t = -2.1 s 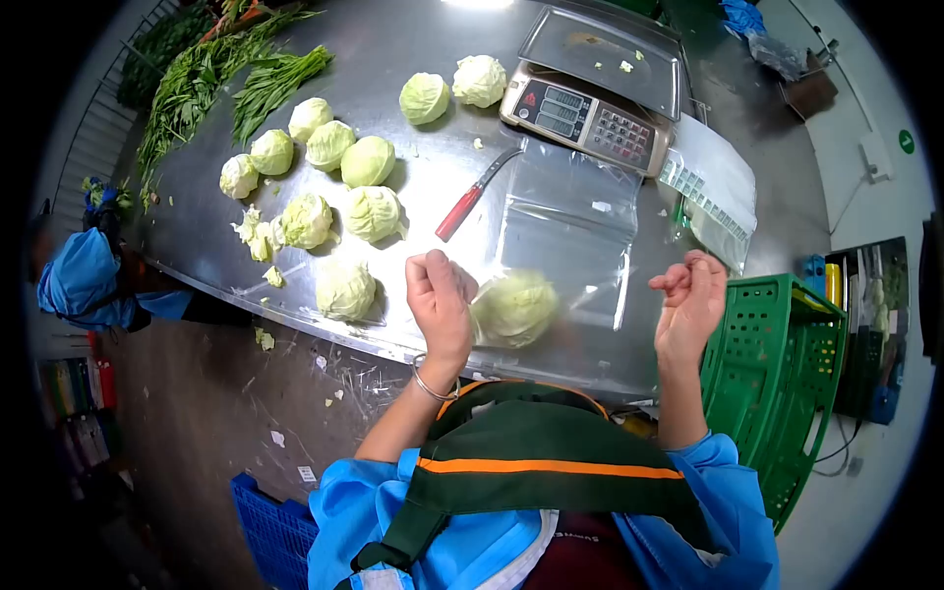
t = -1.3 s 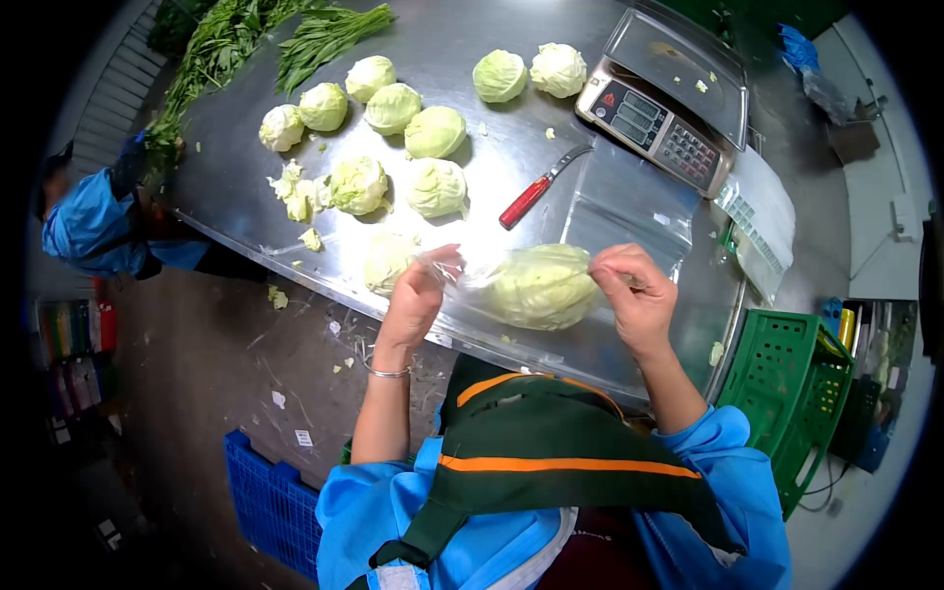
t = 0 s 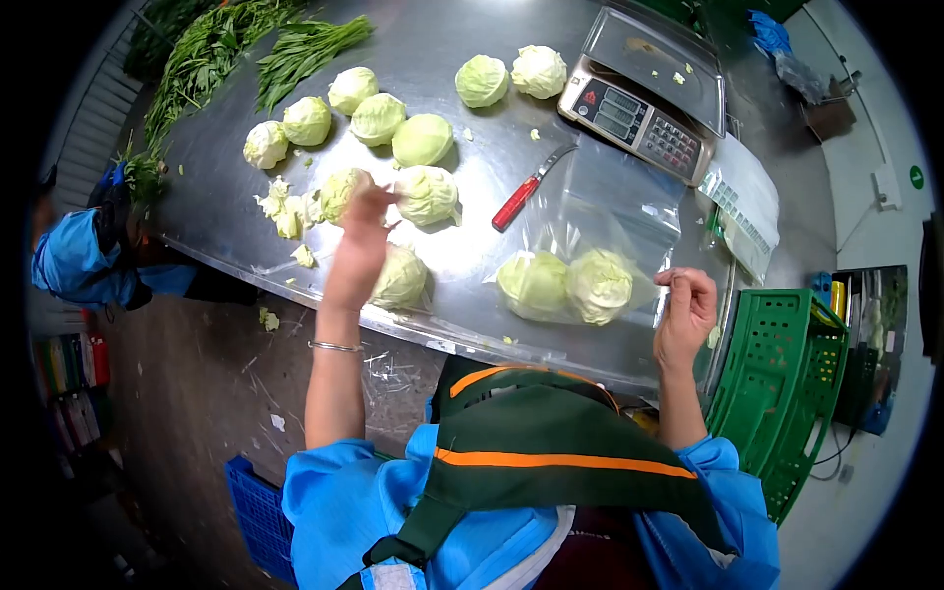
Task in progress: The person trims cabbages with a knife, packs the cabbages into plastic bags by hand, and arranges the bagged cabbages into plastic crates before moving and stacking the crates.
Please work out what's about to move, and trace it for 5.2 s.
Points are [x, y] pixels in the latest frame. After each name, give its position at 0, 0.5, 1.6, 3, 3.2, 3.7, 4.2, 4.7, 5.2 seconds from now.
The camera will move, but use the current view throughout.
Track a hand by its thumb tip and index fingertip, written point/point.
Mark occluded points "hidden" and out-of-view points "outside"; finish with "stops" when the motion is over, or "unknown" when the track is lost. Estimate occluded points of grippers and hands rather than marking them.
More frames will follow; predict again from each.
clear bag of two cabbages: [568, 283] [580, 285] [512, 321] [817, 376] [825, 370] [808, 357] [818, 350] stops
pale green cabbage: [426, 195] [426, 195] [426, 195] [426, 195] [426, 195] [426, 195] [422, 195] [660, 295] [579, 279]
clear plastic bag: hidden hidden hidden hidden [659, 256] [631, 262] [594, 229] [607, 239] [575, 227]
left hand: [398, 246]/[387, 181] [615, 191]/[616, 210] [496, 296]/[487, 313] [767, 352]/[756, 347] [649, 289]/[654, 271] [601, 277]/[598, 260] [598, 287]/[604, 266] [588, 316]/[598, 306] [576, 313]/[591, 260]
right hand: [679, 278]/[681, 273] [676, 305]/[675, 300] [571, 340]/[571, 342] [844, 384]/[837, 367] [836, 368]/[846, 374] [832, 334]/[847, 342] [404, 194]/[456, 155] [696, 270]/[630, 263] [614, 313]/[634, 288]

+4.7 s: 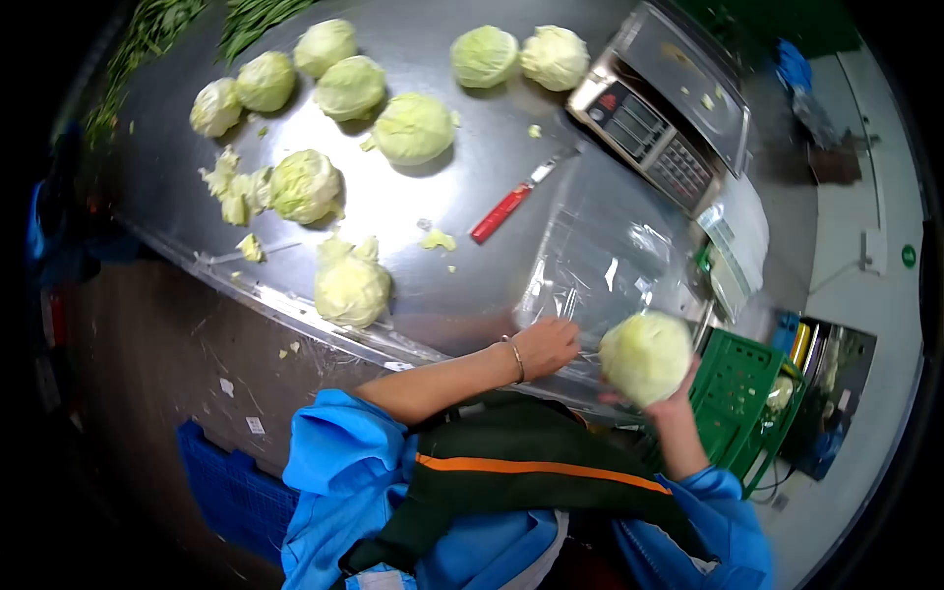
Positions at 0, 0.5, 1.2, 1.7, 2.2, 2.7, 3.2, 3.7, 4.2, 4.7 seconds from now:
pale green cabbage: [646, 357] [560, 316] [444, 241] [422, 251] [426, 252] [446, 232] [574, 278] [656, 311] [636, 294] [638, 306]
pale green cabbage: [305, 186] [305, 186] [305, 186] [305, 186] [579, 262] [488, 301] [603, 319] [620, 333] [615, 354] [677, 338]
clear plastic bag: [597, 273] [570, 268] [457, 246] [409, 257] [415, 254] [470, 282] [619, 326] [651, 344] [643, 333] [695, 339]
left hand: [563, 354]/[574, 344] [554, 362]/[582, 312] [408, 316]/[374, 237] [441, 337]/[432, 247] [454, 347]/[459, 248] [462, 355]/[482, 263] [564, 378]/[625, 266] [578, 334]/[602, 293] [580, 376]/[578, 330] [752, 327]/[760, 311]
right hand: [693, 353]/[623, 323] [592, 357]/[616, 331] [525, 252]/[529, 260] [310, 218]/[256, 176] [552, 326]/[508, 175] [515, 333]/[578, 284] [727, 344]/[704, 345] [706, 390]/[700, 382] [680, 393]/[671, 385] [763, 358]/[760, 344]

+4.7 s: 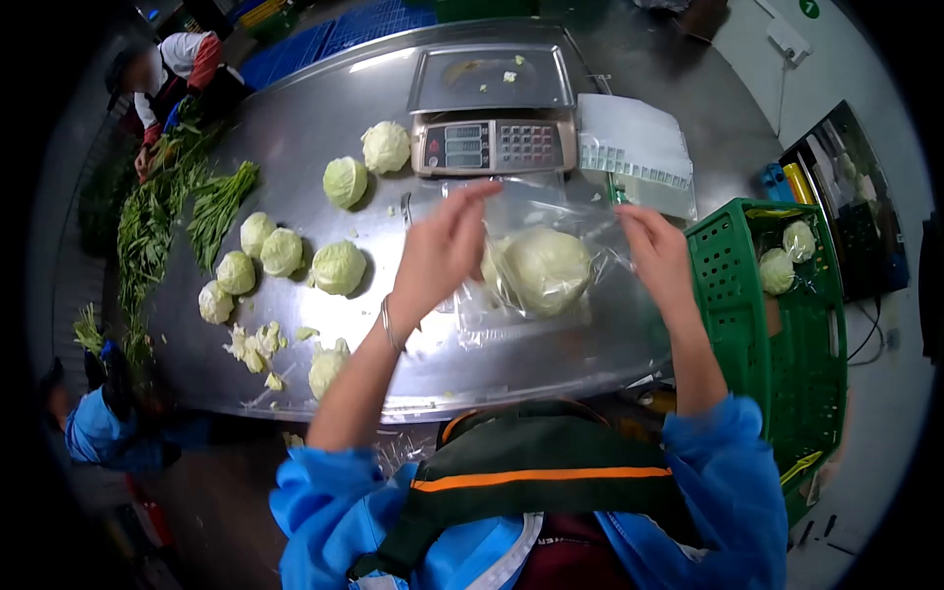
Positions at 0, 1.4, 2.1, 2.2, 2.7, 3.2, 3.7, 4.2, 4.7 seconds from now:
pale green cabbage: [506, 270] [493, 244] [493, 244] [493, 244] [493, 244] [440, 321] [442, 341] [450, 375] [449, 370]
pale green cabbage: [547, 270] [533, 287] [533, 287] [533, 287] [533, 287] [503, 304] [485, 328] [508, 373] [499, 378]
clear plastic bag: [543, 258] [525, 295] [509, 285] [512, 285] [518, 263] [451, 302] [455, 344] [470, 376] [468, 362]
left hand: [470, 211]/[491, 193] [491, 361]/[497, 381] [515, 364]/[519, 381] [502, 378]/[498, 373] [494, 289]/[498, 279] [365, 276]/[366, 279] [381, 314]/[384, 326] [430, 391]/[436, 410] [428, 389]/[440, 333]
right hand: [631, 218]/[622, 211] [548, 411]/[551, 404] [653, 446]/[644, 433] [672, 463]/[661, 453] [597, 297]/[592, 291] [637, 246]/[614, 254] [551, 254]/[541, 264] [527, 347]/[536, 362] [513, 362]/[489, 335]

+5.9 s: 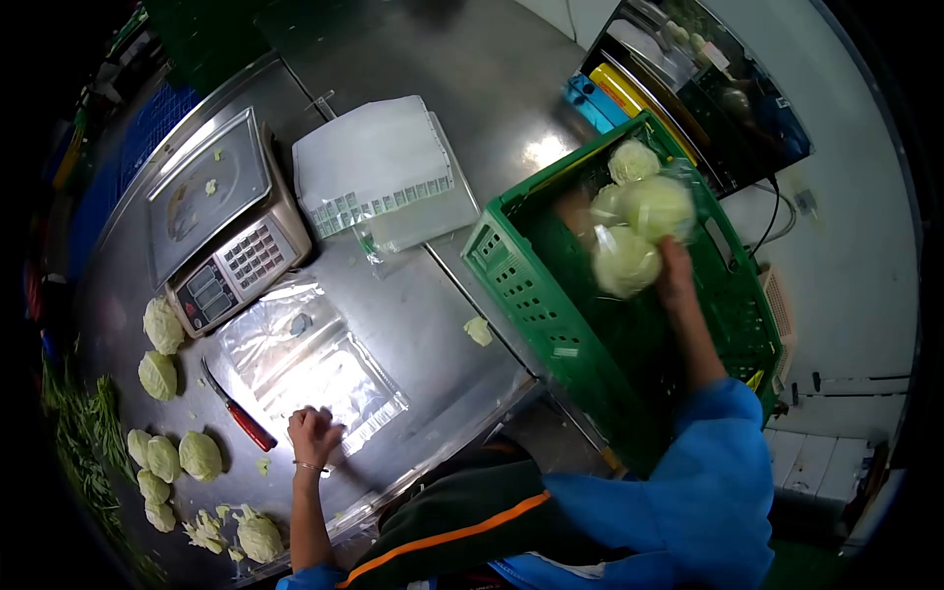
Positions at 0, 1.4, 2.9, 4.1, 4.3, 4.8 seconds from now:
clear plastic bag: [640, 233] [593, 249] stops
smooth green cabbage: [201, 456] [201, 463] [293, 470] [225, 499] [224, 501] hidden
pale green cabbage: [164, 457] [164, 457] [164, 457] [152, 461] [172, 513] [225, 517]
clear plastic bag: [327, 386] [287, 460] [260, 466] [213, 513] [212, 517] [231, 524]
left hand: [336, 427]/[322, 417] [334, 511]/[318, 499] [303, 517]/[267, 496] [238, 551]/[204, 533] [235, 554]/[199, 528] [234, 558]/[188, 526]
right hand: [667, 236]/[657, 222] [211, 496]/[172, 486] [297, 509]/[299, 485] [135, 477]/[141, 451] [137, 530]/[145, 494] [247, 542]/[223, 506]

